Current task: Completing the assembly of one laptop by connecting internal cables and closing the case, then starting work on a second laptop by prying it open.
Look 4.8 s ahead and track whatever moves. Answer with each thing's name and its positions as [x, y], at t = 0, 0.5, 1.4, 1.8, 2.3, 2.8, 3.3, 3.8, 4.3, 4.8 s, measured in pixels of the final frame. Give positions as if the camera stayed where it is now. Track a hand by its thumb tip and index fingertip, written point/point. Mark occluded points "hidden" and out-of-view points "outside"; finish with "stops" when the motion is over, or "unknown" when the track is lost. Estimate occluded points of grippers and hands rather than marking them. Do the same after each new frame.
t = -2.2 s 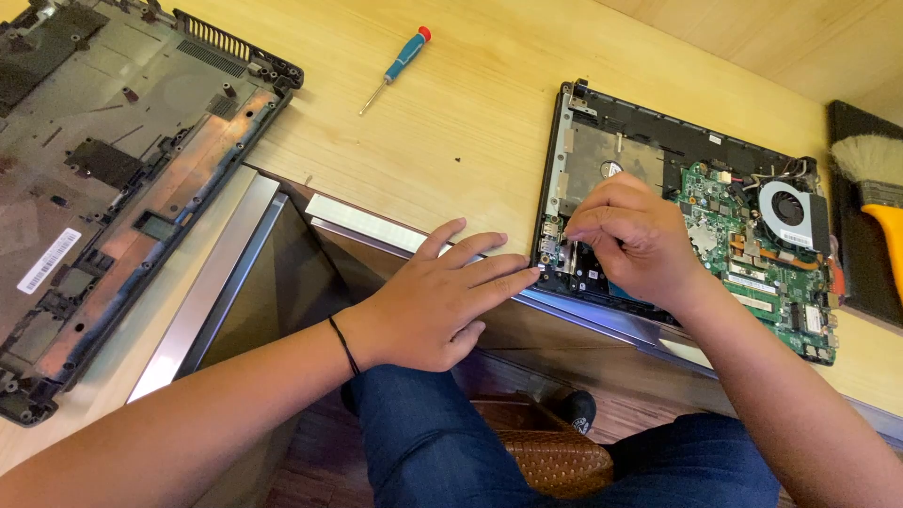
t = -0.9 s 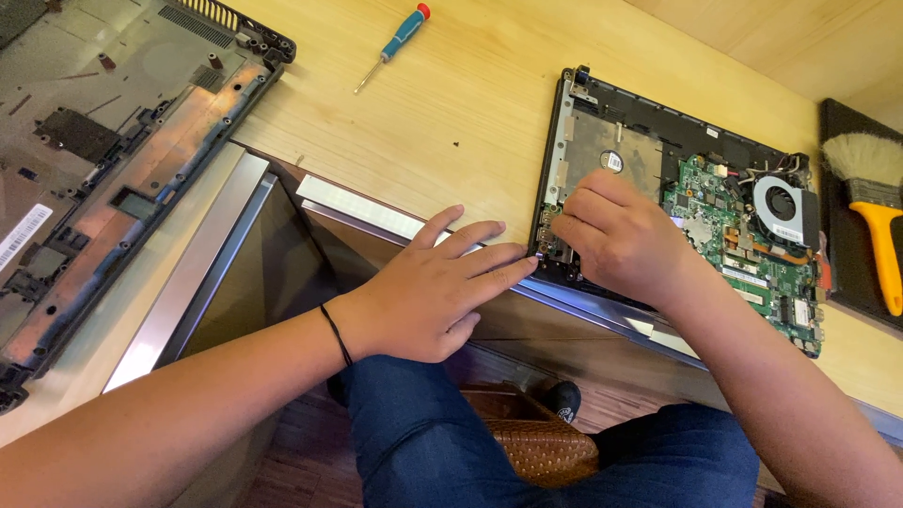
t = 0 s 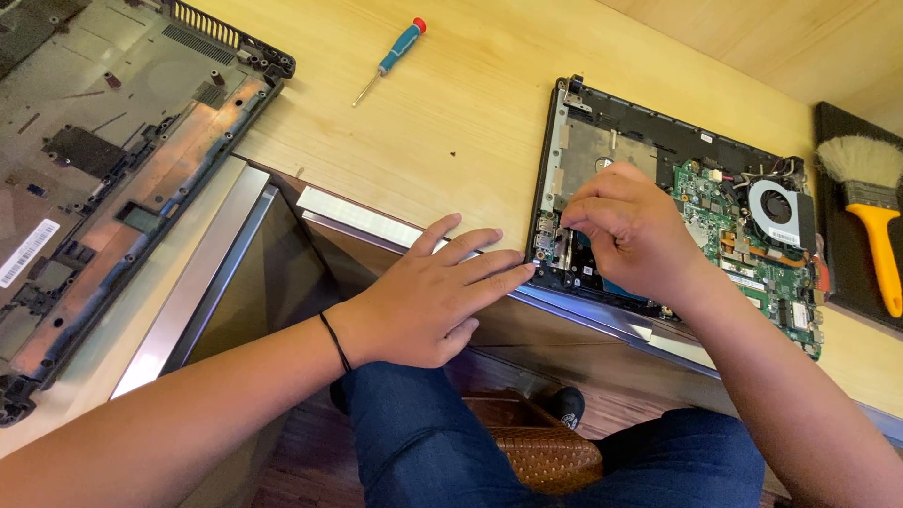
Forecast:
left hand: [466, 322]/[531, 274] [465, 320]/[529, 275] [464, 320]/[527, 273] [470, 320]/[529, 271] [468, 318]/[528, 272] [469, 323]/[525, 271] [470, 320]/[527, 271] [469, 317]/[527, 271] [476, 313]/[533, 264] [662, 333]/[670, 295]
right hand: [572, 210]/[562, 225] [579, 211]/[556, 231] [581, 216]/[556, 236] [582, 219]/[556, 232] [575, 223]/[548, 232] [567, 221]/[549, 232] [577, 215]/[551, 226] [573, 210]/[554, 226] [625, 226]/[631, 230] [744, 252]/[759, 244]

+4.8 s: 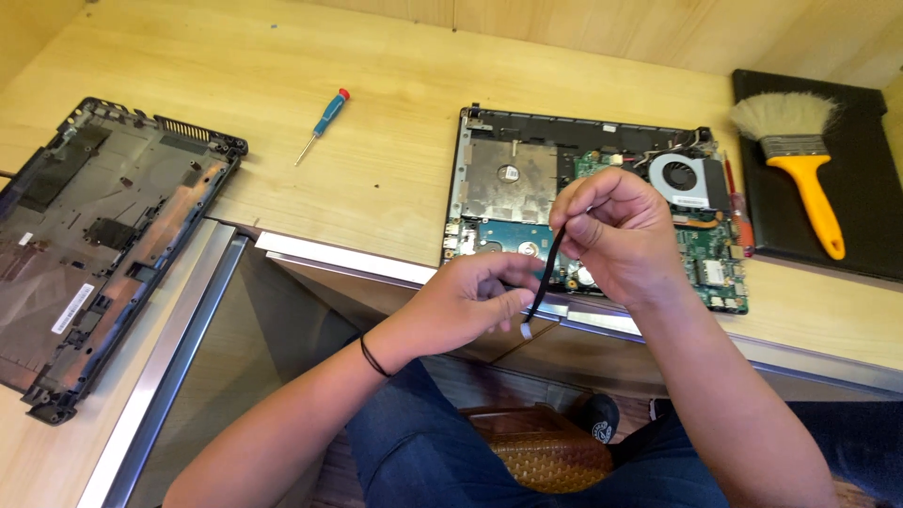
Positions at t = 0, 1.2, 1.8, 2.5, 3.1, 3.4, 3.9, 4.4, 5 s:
flat black and silver ribbon cable: [546, 274] [569, 232] [652, 278] [665, 312] [654, 303] [643, 302] [635, 318] [644, 332] [635, 312]
left hand: [527, 300]/[541, 269] [510, 289]/[506, 261] [645, 347]/[639, 295] [659, 338]/[649, 357] [656, 321]/[657, 296] [646, 317]/[639, 271] [636, 332]/[631, 280] [616, 326]/[626, 291] [630, 316]/[624, 331]
right hand: [563, 220]/[577, 211] [646, 224]/[646, 193] [686, 239]/[694, 201] [701, 281]/[707, 249] [675, 280]/[668, 262] [658, 264]/[655, 251] [656, 270]/[650, 266] [676, 273]/[658, 279] [646, 291]/[638, 312]

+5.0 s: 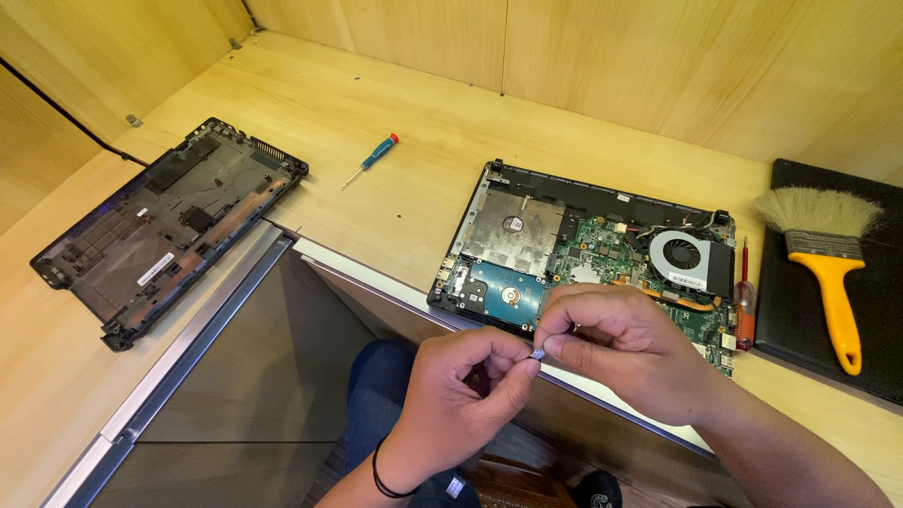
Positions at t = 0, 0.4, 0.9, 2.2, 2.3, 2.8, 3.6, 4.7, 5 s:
flat black and silver ribbon cable: [536, 358] [532, 361] [519, 393] [503, 291] [502, 291] [503, 288] [505, 265] stops
left hand: [534, 362]/[527, 375] [527, 359]/[518, 375] [521, 358]/[515, 369] [439, 333]/[454, 301] [437, 333]/[453, 300] [441, 315]/[452, 284] [451, 265]/[463, 263] [452, 273]/[462, 266] [453, 273]/[463, 268]
right hand: [541, 340]/[539, 360] [535, 342]/[543, 352] [533, 338]/[534, 350] [567, 249]/[570, 264] [568, 248]/[572, 260] [567, 252]/[561, 257] [545, 264]/[547, 260] [541, 267]/[540, 264] [541, 266]/[541, 263]

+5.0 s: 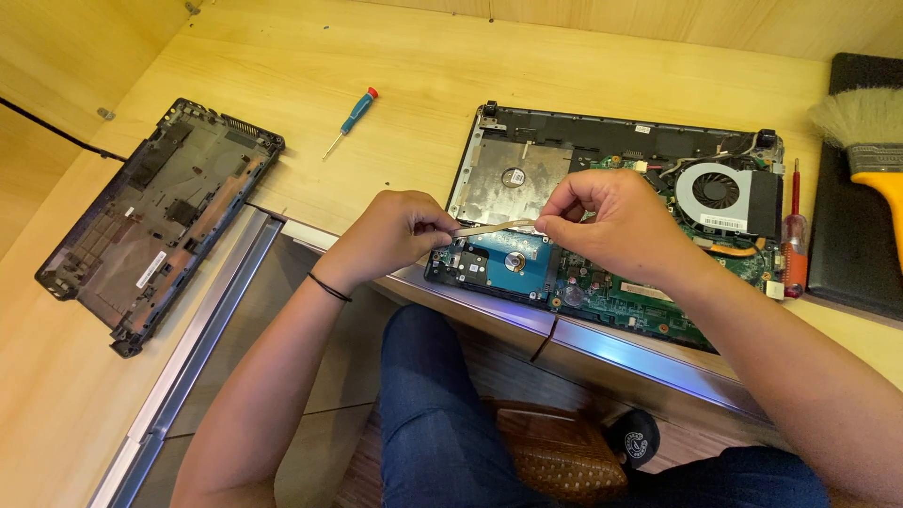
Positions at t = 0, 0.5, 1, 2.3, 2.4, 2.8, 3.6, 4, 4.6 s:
left hand: [449, 240]/[459, 233] [453, 242]/[460, 234] [456, 240]/[461, 233] [400, 261]/[413, 241] [400, 263]/[411, 242] [400, 267]/[412, 247] [381, 276]/[393, 263] stops
right hand: [544, 224]/[543, 221] [552, 223]/[551, 221] [538, 240]/[533, 228] [447, 229]/[444, 233] [446, 229]/[446, 232] [449, 227]/[446, 232] [442, 225]/[440, 234] stops

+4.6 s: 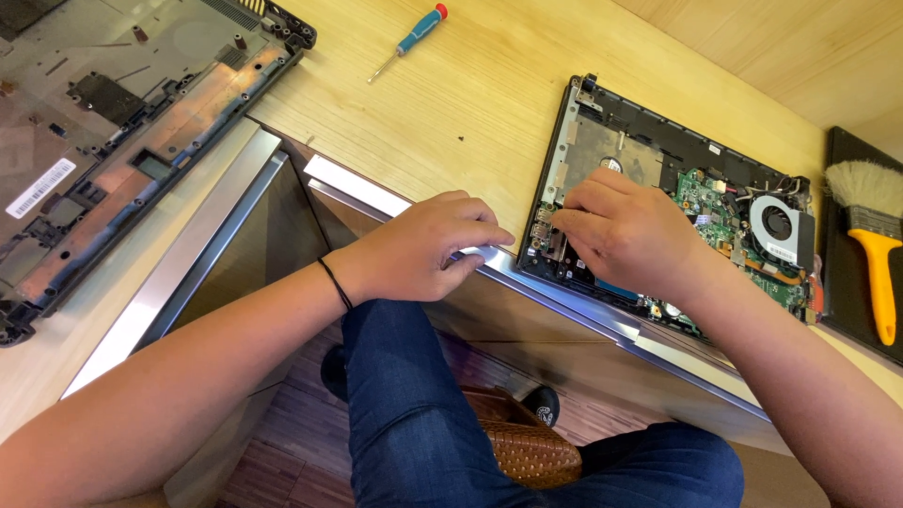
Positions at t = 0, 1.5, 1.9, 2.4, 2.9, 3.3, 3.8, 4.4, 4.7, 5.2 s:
flat black and silver ribbon cable: hidden hidden [608, 245] [631, 256] [645, 258] [667, 273] [684, 289] [552, 465] [566, 447] [653, 308]
left hand: [482, 260]/[506, 249] [488, 260]/[513, 248] [537, 262]/[561, 228] [547, 256]/[566, 226] [567, 253]/[587, 232] [605, 266]/[622, 267] [608, 266]/[627, 267] [513, 392]/[520, 404] [500, 406]/[523, 394] [573, 320]/[588, 300]
right hand: [566, 217]/[561, 223] [577, 234]/[564, 237] [639, 231]/[631, 216] [679, 281]/[674, 259] [686, 267]/[685, 264] [716, 282]/[717, 284] [745, 306]/[753, 312] outside [634, 493]/[627, 489] [727, 310]/[723, 313]

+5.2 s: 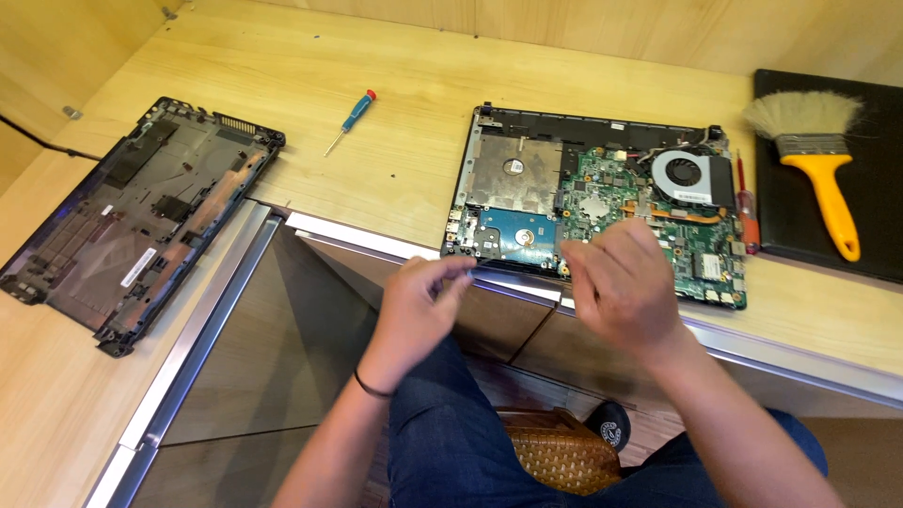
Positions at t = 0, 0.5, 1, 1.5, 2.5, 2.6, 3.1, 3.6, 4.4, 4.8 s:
flat black and silver ribbon cable: [516, 260] [502, 193] [505, 198] [506, 200] [506, 200] [507, 200] [510, 205] [508, 201] [514, 208] [516, 213]
left hand: [465, 284]/[472, 266] [454, 222]/[462, 210] [462, 219]/[467, 212] [462, 220]/[466, 214] [463, 220]/[469, 216] [464, 219]/[469, 215] [464, 223]/[470, 219] [458, 215]/[468, 213] [467, 217]/[467, 216] [464, 223]/[468, 211]
right hand: [567, 246]/[563, 249] [540, 175]/[536, 187] [538, 180]/[540, 186] [544, 173]/[546, 185] [544, 175]/[549, 187] [546, 176]/[549, 187] [547, 179]/[546, 186] [548, 177]/[552, 190] [554, 181]/[560, 194] [565, 201]/[552, 206]

